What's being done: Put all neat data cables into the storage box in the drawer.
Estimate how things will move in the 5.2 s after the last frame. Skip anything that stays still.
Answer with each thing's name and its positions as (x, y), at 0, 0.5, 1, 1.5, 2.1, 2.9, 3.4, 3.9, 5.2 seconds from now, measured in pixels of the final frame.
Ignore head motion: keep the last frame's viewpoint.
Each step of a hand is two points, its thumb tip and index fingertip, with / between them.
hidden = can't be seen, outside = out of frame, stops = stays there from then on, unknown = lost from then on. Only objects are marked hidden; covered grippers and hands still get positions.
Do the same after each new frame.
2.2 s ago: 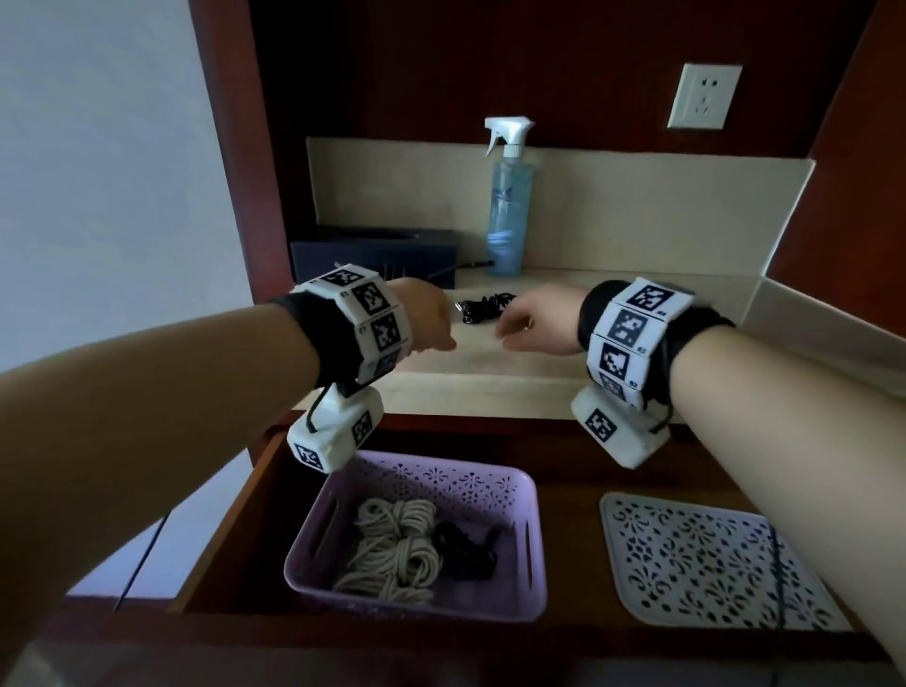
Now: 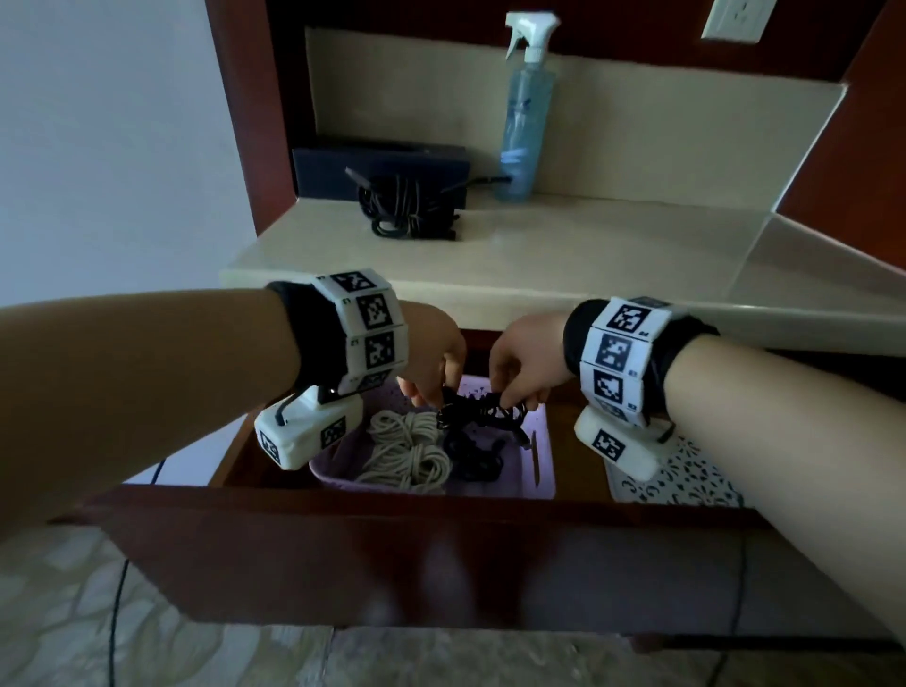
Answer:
small black coiled cable: (481, 412) (483, 454) (485, 492) stops
black bundled cable: (413, 228) (413, 228) (413, 228) (413, 228) (408, 233) (457, 345) (447, 425) (443, 439) (428, 436)

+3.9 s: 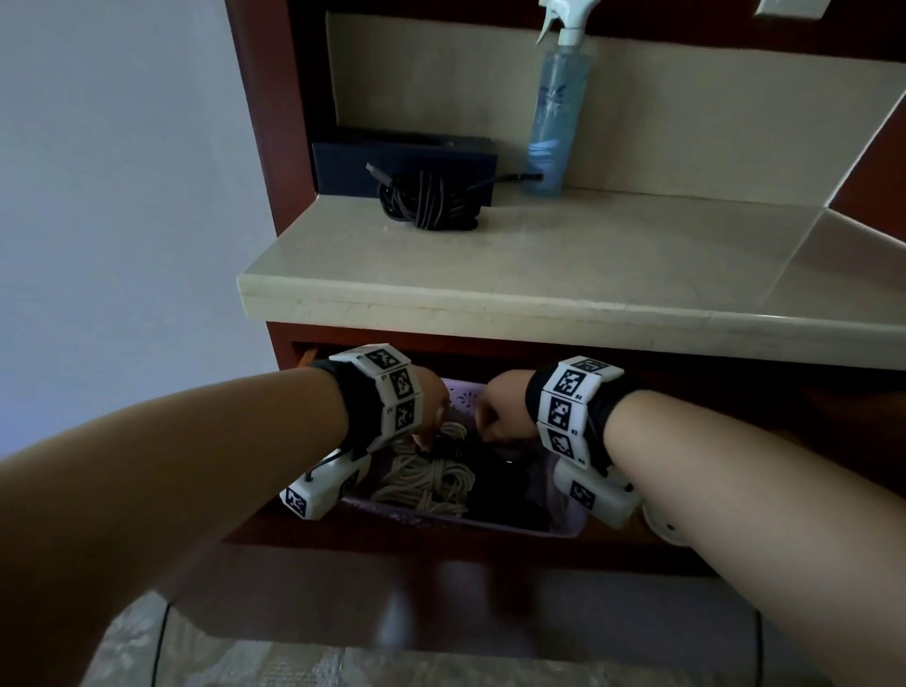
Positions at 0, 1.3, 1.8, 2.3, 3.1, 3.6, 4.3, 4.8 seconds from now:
large thick black cable coil: (429, 200) (432, 212) (438, 222) (453, 249) (458, 436) (439, 473) stops
left hand: (431, 439)/(421, 426) (392, 195)/(405, 190) unknown
right hand: (476, 433)/(485, 433) (455, 189)/(446, 175) (459, 198)/(451, 192) (488, 231)/(482, 232) (486, 430)/(492, 408) (471, 458)/(456, 460) (504, 480)/(489, 469) (501, 472)/(513, 462)

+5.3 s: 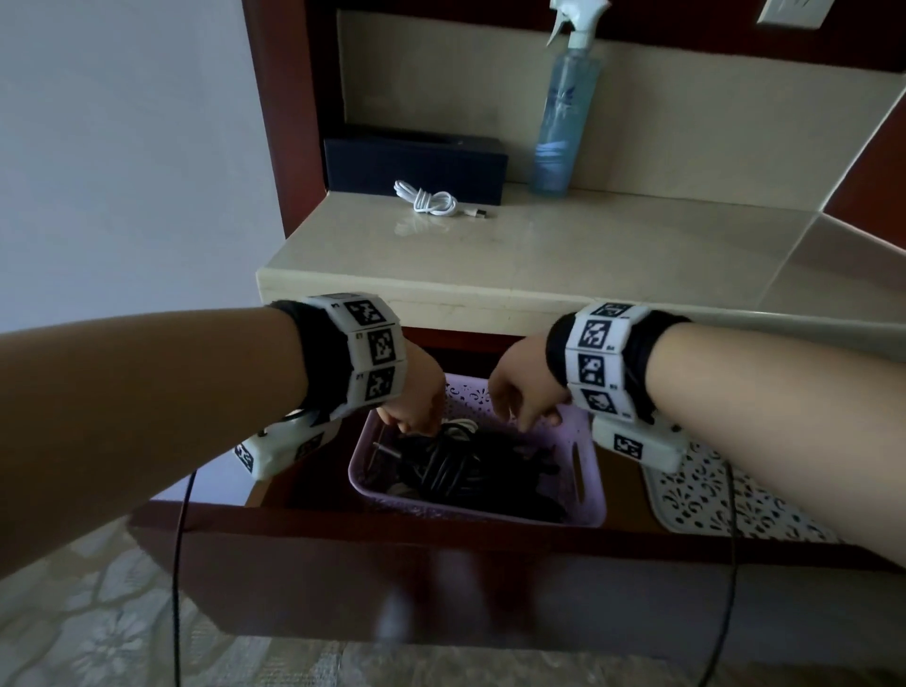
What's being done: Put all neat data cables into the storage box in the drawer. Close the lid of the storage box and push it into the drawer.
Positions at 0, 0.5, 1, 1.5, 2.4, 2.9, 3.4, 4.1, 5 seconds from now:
small white USB cable: (432, 203) (432, 203) (429, 200) (430, 194) (478, 312) (473, 408) (462, 411) hidden hidden
perforated storage box lid: (736, 499) (736, 499) (736, 499) (736, 499) (736, 499) (736, 499) (736, 499) (736, 499) (859, 476)
left hand: (432, 425)/(430, 427) (429, 204)/(430, 215) (405, 198)/(400, 203) (419, 221)/(402, 221) (459, 292)/(456, 294) (450, 396)/(462, 389) (436, 399)/(428, 405) (648, 423)/(652, 418) (667, 453)/(650, 448)
right hand: (513, 428)/(502, 421) (483, 213)/(490, 220) (446, 220)/(448, 204) (441, 207)/(432, 198) (498, 302)/(501, 303) (493, 396)/(508, 403) (486, 403)/(479, 395) (733, 405)/(731, 412) (780, 477)/(737, 422)

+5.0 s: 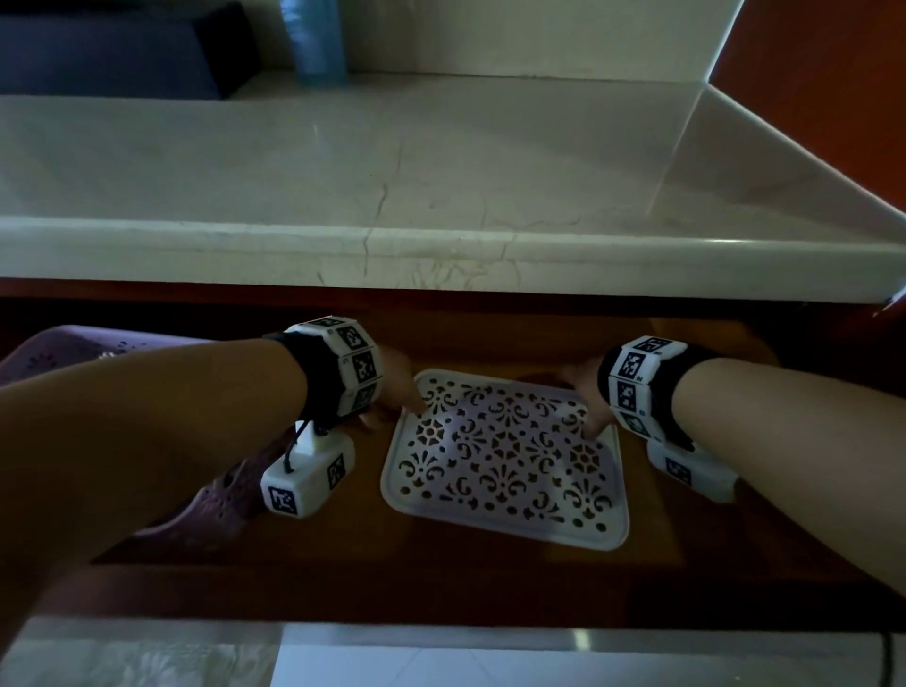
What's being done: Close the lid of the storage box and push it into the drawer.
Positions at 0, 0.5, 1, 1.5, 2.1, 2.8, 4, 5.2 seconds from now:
perforated storage box lid: (505, 456) (501, 453) (497, 449) (472, 409) outside outside (132, 419) (140, 420)

